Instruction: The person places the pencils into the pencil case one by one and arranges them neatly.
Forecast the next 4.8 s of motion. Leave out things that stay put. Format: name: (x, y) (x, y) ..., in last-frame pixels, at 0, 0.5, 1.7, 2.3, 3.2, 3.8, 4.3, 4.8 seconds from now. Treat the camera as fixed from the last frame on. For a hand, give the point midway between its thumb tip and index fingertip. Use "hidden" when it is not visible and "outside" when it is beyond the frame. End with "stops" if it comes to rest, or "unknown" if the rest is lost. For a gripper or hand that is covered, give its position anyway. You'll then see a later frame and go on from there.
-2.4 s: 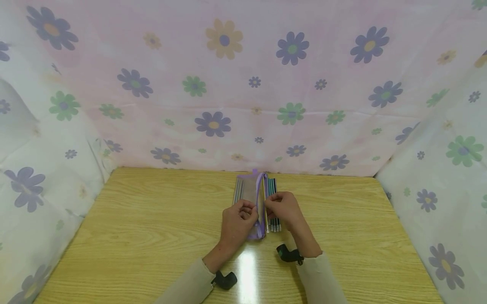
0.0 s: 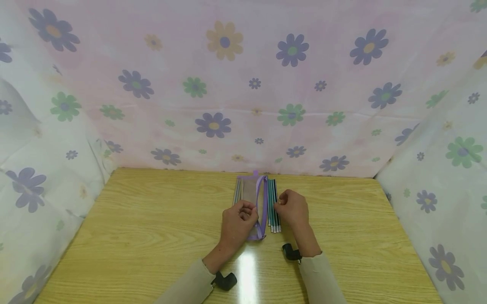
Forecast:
black pencil: (278, 205) (280, 205) (284, 206) (278, 207) (269, 207) (264, 205) hidden hidden
right hand: (274, 203) (277, 206) (282, 212) (273, 211) (263, 208) (259, 206) (256, 204) (260, 203)

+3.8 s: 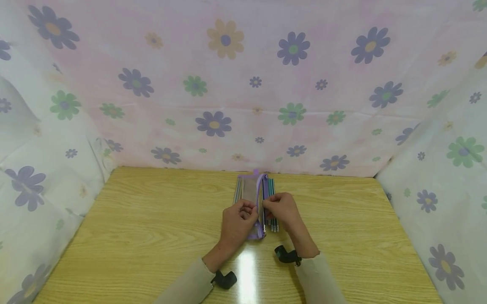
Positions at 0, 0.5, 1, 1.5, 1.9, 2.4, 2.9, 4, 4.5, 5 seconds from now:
right hand: (259, 205) (256, 204) (260, 202) (268, 200) (272, 201) (272, 204) (273, 208) (279, 211) (270, 209) (267, 208)

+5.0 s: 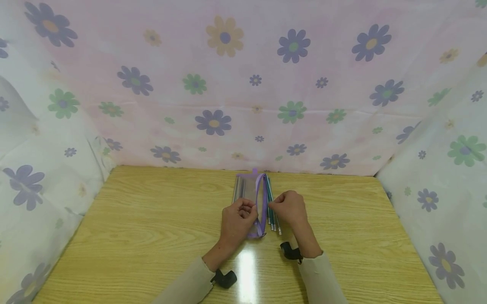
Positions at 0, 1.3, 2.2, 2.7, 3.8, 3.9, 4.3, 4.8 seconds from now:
teal pencil: (274, 206) (262, 205) hidden hidden hidden hidden hidden hidden
right hand: (267, 207) (257, 204) (257, 202) (262, 201) (270, 204) (271, 205) (277, 211) (278, 211)

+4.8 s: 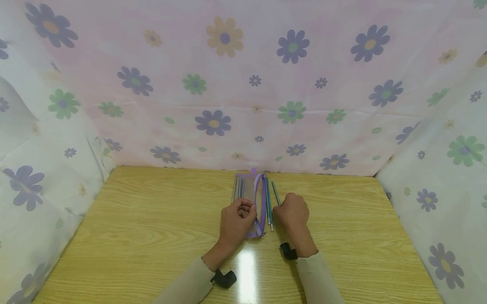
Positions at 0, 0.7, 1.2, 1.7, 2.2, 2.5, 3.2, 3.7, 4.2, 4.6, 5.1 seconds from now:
teal pencil: (280, 206) (275, 205) (272, 205) (265, 205) (262, 205) (262, 204) hidden hidden hidden hidden hidden
right hand: (278, 212) (270, 210) (267, 208) (261, 207) (259, 205) (257, 204) (257, 203) (265, 203) (267, 205) (269, 206) (272, 212)

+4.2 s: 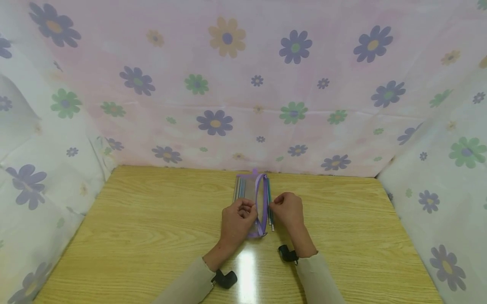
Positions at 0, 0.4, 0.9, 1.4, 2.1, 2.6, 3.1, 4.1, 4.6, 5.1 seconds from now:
right hand: (269, 205) (270, 206) (273, 212) (274, 213) (269, 210) (265, 208) (262, 207) (258, 204) (258, 204) (262, 203)

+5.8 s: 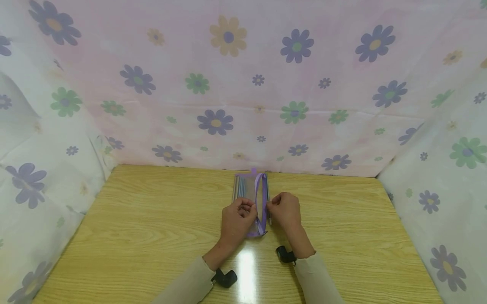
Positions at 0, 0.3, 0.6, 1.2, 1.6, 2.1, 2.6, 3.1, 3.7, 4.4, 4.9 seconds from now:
right hand: (266, 204) (270, 212) (273, 212) (271, 214) (270, 212) (272, 211) (269, 213) (261, 210) (257, 210) (262, 207) (275, 200)

